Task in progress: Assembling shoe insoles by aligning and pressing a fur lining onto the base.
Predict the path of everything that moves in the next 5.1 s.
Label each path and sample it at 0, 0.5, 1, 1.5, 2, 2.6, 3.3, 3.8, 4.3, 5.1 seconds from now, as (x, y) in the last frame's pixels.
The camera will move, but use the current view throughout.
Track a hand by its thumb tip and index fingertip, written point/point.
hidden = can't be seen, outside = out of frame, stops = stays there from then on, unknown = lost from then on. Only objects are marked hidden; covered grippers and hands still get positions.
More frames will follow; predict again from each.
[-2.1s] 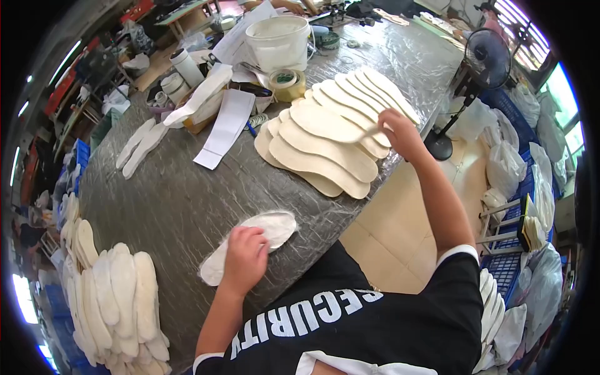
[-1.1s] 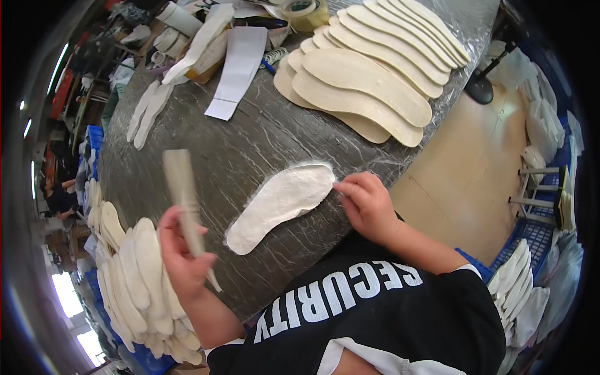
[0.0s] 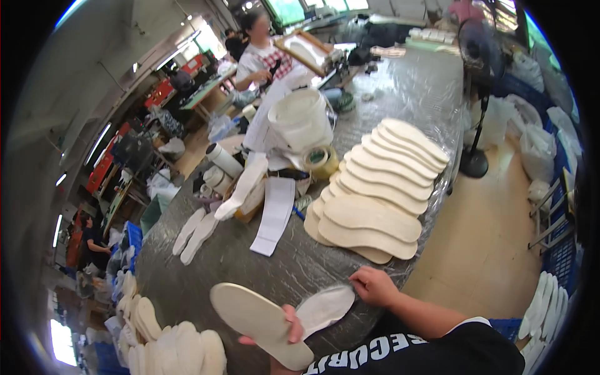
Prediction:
beige insole base marked 6: (261, 323) (313, 312) (329, 311) (340, 309) (362, 304) (358, 300) (359, 300) (363, 300) (363, 299) (271, 317)
left hand: (234, 342)/(279, 318) (285, 333)/(333, 300) (323, 315)/(348, 304) (339, 316)/(356, 305) (359, 316)/(376, 310) (349, 306)/(373, 305) (348, 307)/(371, 305) (349, 313)/(373, 304) (351, 312)/(372, 299) (245, 347)/(287, 304)
right hand: (354, 285)/(352, 281) (356, 279)/(356, 276) (357, 277)/(356, 275) stops

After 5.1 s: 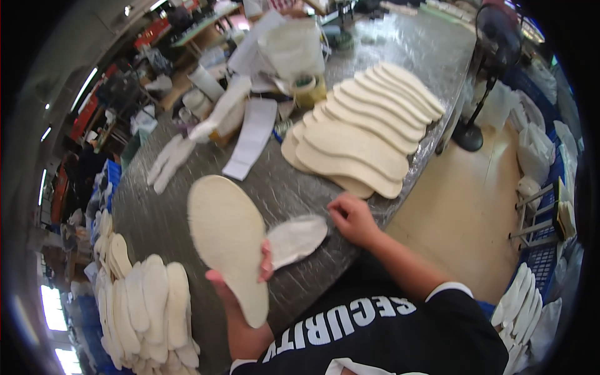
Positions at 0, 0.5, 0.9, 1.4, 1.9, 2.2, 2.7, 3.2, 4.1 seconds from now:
beige insole base marked 6: (232, 246) (267, 260) (281, 256) (282, 255) (280, 255) (283, 253) (285, 244) stops
left hand: (200, 278)/(252, 233) (269, 293)/(252, 256) (276, 288)/(266, 251) (276, 287)/(266, 250) (274, 286)/(264, 249) (276, 283)/(268, 246) (276, 275)/(270, 238) (280, 269)/(271, 236) (279, 269)/(274, 234)
right hand: (331, 212)/(330, 208) (335, 252)/(327, 234) (332, 246)/(322, 239) (330, 247)/(317, 242) (330, 245)/(316, 242) (330, 247)/(316, 241) (334, 258)/(322, 253) (307, 287)/(290, 264) (303, 291)/(302, 258)

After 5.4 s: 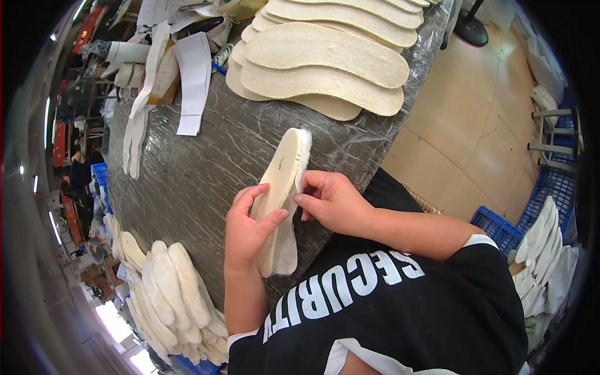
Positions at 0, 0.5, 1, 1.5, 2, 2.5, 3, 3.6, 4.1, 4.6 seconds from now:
beige insole base marked 6: (277, 192) (278, 191) (277, 190) (293, 201) (298, 226) (305, 231) (318, 238) (322, 232) (322, 227) (321, 227)
white fur insole lining: (292, 208) (296, 191) (298, 178) (284, 173) (285, 212) (296, 218) (300, 216) (306, 211) (305, 207) (311, 208)
left hand: (286, 215)/(266, 188) (295, 215)/(271, 184) (296, 214)/(269, 185) (300, 232)/(278, 207) (303, 234)/(304, 228) (312, 248)/(294, 235) (311, 248)/(311, 243) (315, 241)/(309, 238) (310, 234)/(309, 232) (310, 226)/(304, 223)
right hand: (294, 200)/(299, 202) (291, 202)/(295, 204) (294, 206)/(300, 204) (324, 180)/(319, 153) (333, 220)/(311, 194) (315, 223)/(328, 222) (314, 207)/(325, 212) (331, 216)/(340, 215) (325, 210)/(335, 211) (326, 216)/(335, 214)

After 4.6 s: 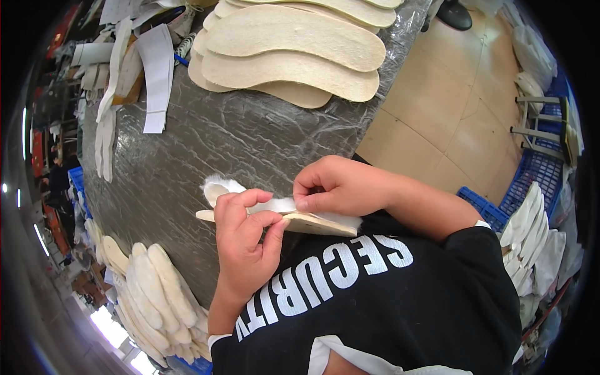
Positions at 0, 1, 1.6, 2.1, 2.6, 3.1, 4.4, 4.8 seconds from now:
beige insole base marked 6: (292, 222) (287, 211) (280, 204) (293, 178) (249, 196) (250, 190) (256, 188) (251, 193)
white fur insole lining: (280, 204) (277, 192) (262, 184) (262, 168) (239, 202) (230, 201) (228, 186) (225, 188)
left hand: (281, 222)/(275, 220) (264, 220)/(232, 193) (230, 234)/(218, 232) (220, 220)/(224, 214) (240, 205)/(243, 203) (227, 204)/(234, 200) (230, 204)/(237, 203) (229, 208)/(232, 210)
right hand: (297, 210)/(307, 208) (319, 199)/(321, 189) (312, 177)/(298, 157) (275, 237)/(222, 217) (261, 213)/(210, 182) (269, 209)/(218, 184) (272, 201)/(226, 178) (270, 203)/(225, 183)

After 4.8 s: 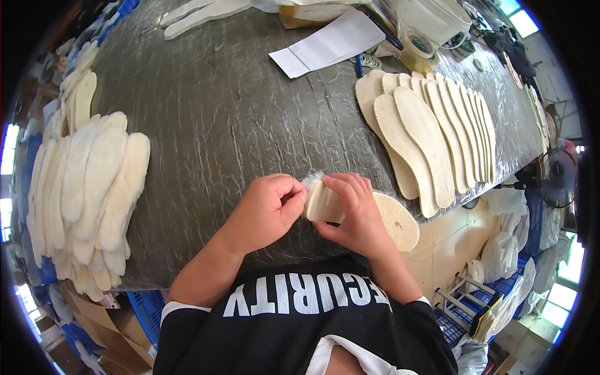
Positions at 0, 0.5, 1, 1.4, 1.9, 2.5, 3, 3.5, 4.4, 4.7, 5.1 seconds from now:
beige insole base marked 6: (332, 205) (328, 216) (313, 225) (322, 231) (320, 230) (305, 209) (311, 199) (311, 209) (320, 236) (299, 220) (303, 220)
white fur insole lining: (312, 181) (318, 198) (309, 205) (316, 215) (319, 219) (285, 235) (307, 208) (313, 230) (323, 249) (319, 245) (319, 245)
left hand: (305, 199)/(299, 201) (287, 221)/(280, 208) (296, 225)/(289, 209) (279, 228)/(273, 217) (296, 248)/(301, 213) (295, 194)/(302, 191) (275, 210)/(274, 193) (272, 192)/(274, 175) (282, 227)/(293, 225) (288, 223)/(291, 223) (294, 226)/(296, 227)
right hand: (320, 220)/(323, 180) (332, 219)/(342, 184) (324, 228)/(331, 211) (338, 234)/(345, 210) (337, 244)/(338, 224) (331, 228)/(319, 196) (335, 213)/(330, 200) (327, 229)/(322, 218) (306, 229)/(312, 232) (305, 226)/(310, 228) (303, 222)/(308, 226)

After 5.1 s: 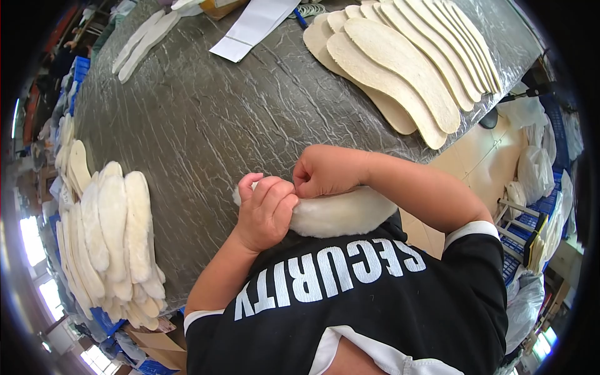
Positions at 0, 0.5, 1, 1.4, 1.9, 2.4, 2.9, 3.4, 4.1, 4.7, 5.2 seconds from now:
beige insole base marked 6: (299, 193) (304, 191) (294, 189) (288, 191) (272, 186) (273, 186) (268, 190) (265, 197) (271, 200) (270, 203) (266, 189)
white fur insole lining: (324, 214) (326, 210) (325, 215) (318, 220) (307, 217) (303, 219) (294, 220) (286, 226) (281, 228) (282, 230) (281, 219)
left hand: (292, 202)/(292, 203) (291, 195)/(289, 192) (282, 196)/(278, 191) (274, 196)/(272, 191) (255, 194)/(252, 185) (257, 194)/(253, 189) (253, 195)/(250, 193) (253, 208)/(248, 201) (251, 208)/(248, 207) (253, 216)/(249, 210) (252, 206)/(243, 186)
right hand: (300, 195)/(308, 196) (300, 189)/(307, 192) (304, 204)/(309, 197) (305, 207)/(307, 200) (288, 200)/(298, 194) (294, 199)/(300, 197) (292, 205)/(294, 198) (277, 210)/(283, 201) (272, 217)/(286, 205) (276, 216)/(287, 207) (276, 199)/(286, 196)

